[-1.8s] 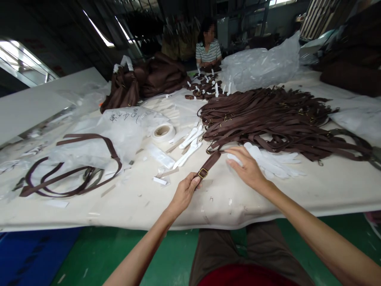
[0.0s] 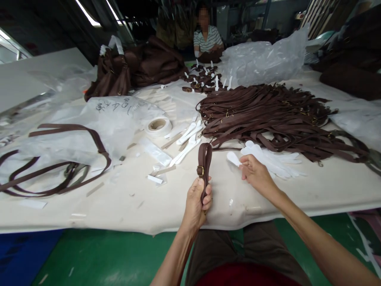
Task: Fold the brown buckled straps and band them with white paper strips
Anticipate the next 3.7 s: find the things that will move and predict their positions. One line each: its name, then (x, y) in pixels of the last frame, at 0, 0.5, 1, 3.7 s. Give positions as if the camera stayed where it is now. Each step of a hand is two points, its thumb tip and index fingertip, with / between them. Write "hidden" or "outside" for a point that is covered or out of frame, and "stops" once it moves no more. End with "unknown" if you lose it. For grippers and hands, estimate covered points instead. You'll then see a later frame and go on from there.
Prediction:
brown buckled strap: (204, 170) (232, 178) (240, 183) (227, 183)
white paper strip: (235, 160) (227, 188) (239, 198) (226, 173)
left hand: (205, 179)/(209, 180) (229, 186)/(228, 186) (232, 189)/(235, 186) (208, 186)/(214, 176)
right hand: (240, 167)/(239, 165) (228, 187)/(230, 187) (239, 202)/(242, 207) (216, 155)/(222, 160)

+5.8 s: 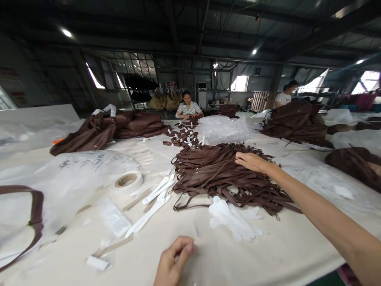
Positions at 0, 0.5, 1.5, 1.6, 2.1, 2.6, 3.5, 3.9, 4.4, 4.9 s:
brown buckled strap: hidden (209, 137) (158, 156) (169, 157) (168, 146) (165, 159) (201, 238) (211, 253) (198, 254) (201, 261)
left hand: (194, 233)/(196, 236) (204, 145)/(202, 157) (135, 175)/(144, 182) (143, 176)/(150, 180) (153, 174)/(163, 172) (166, 270)/(175, 263) (143, 257)/(152, 242) (162, 258)/(169, 253) (163, 257)/(170, 250) (163, 254)/(171, 250)
right hand: (237, 162)/(238, 165) (207, 145)/(207, 143) (189, 166)/(199, 165) (192, 154)/(201, 152) (174, 130)/(177, 131) (142, 109)/(154, 118) (254, 247)/(257, 230) (263, 277)/(258, 266) (220, 259)/(204, 254) (215, 272)/(220, 275)

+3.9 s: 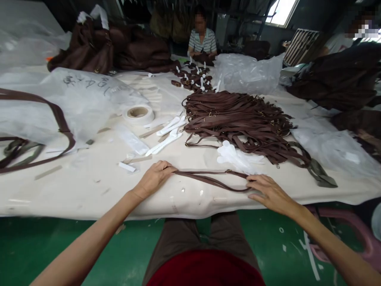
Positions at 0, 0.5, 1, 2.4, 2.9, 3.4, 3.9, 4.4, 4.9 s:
brown buckled strap: (211, 177) (201, 176) (204, 180) (185, 172) (190, 175) (190, 175) (190, 175) (192, 157) (215, 175)
white paper strip: hidden hidden hidden hidden hidden hidden (227, 153) (229, 161) (207, 175)
left hand: (172, 174)/(177, 172) (172, 173)/(177, 171) (173, 171)/(178, 171) (178, 178)/(183, 167) (183, 179)/(184, 178) (183, 179)/(183, 177) (183, 178)/(184, 178) (186, 167)/(188, 169) (206, 182)/(205, 177)
right hand: (250, 195)/(247, 190) (218, 182)/(205, 177) (213, 187)/(217, 190) (201, 171)/(192, 172) (226, 162)/(222, 165) (229, 162)/(229, 160) (227, 157)/(229, 160) (226, 157)/(229, 160) (210, 179)/(214, 184)

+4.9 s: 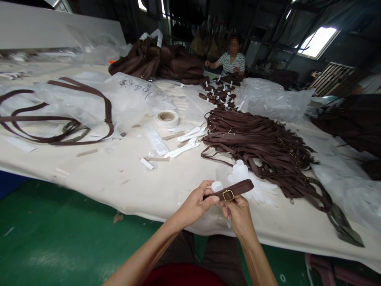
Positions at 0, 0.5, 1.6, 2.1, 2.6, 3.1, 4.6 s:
brown buckled strap: (228, 193) (219, 189) (218, 191) (217, 188) stops
white paper strip: (219, 191) (215, 203) (212, 195) stops
left hand: (219, 198)/(218, 192) (209, 193)/(212, 193) (206, 195)/(208, 191) (206, 194)/(207, 191) (205, 195)/(208, 192) (206, 195)/(211, 195) (207, 198)/(211, 200)
right hand: (222, 195)/(224, 201) (217, 207)/(217, 216) (215, 193)/(214, 198) (212, 193)/(211, 199) (213, 192)/(210, 195) (214, 194)/(211, 198) (216, 192)/(213, 197)

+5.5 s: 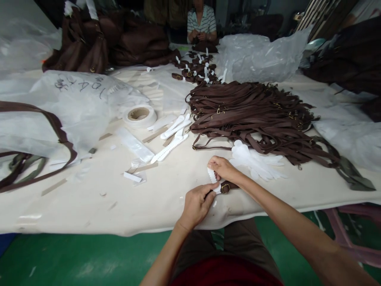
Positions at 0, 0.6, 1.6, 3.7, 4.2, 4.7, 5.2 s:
right hand: (206, 166)/(207, 163) (226, 168)/(224, 171) (265, 156)/(260, 160) unknown

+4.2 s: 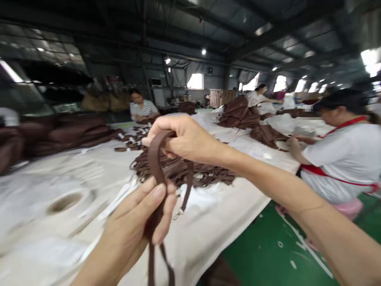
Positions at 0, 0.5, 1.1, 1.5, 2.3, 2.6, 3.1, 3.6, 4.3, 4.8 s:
brown buckled strap: (156, 159) (129, 147) (99, 150) (145, 189) (179, 245) (168, 258) (163, 263) (174, 255) (152, 259) (151, 272)
left hand: (150, 204)/(156, 208) (140, 248)/(149, 238) (140, 233)/(147, 234) (110, 257)/(115, 263) outside/(134, 282) outside/(137, 280) outside/(126, 264) outside/(143, 280) outside (134, 284)/(139, 283)
right hand: (135, 143)/(144, 146) (103, 105)/(115, 122) (69, 98)/(86, 113) (158, 163)/(164, 156) (216, 236)/(218, 234) (197, 255)/(189, 229) (190, 251)/(185, 239) (197, 239)/(194, 243) (174, 249)/(161, 246) (164, 260)/(158, 269)

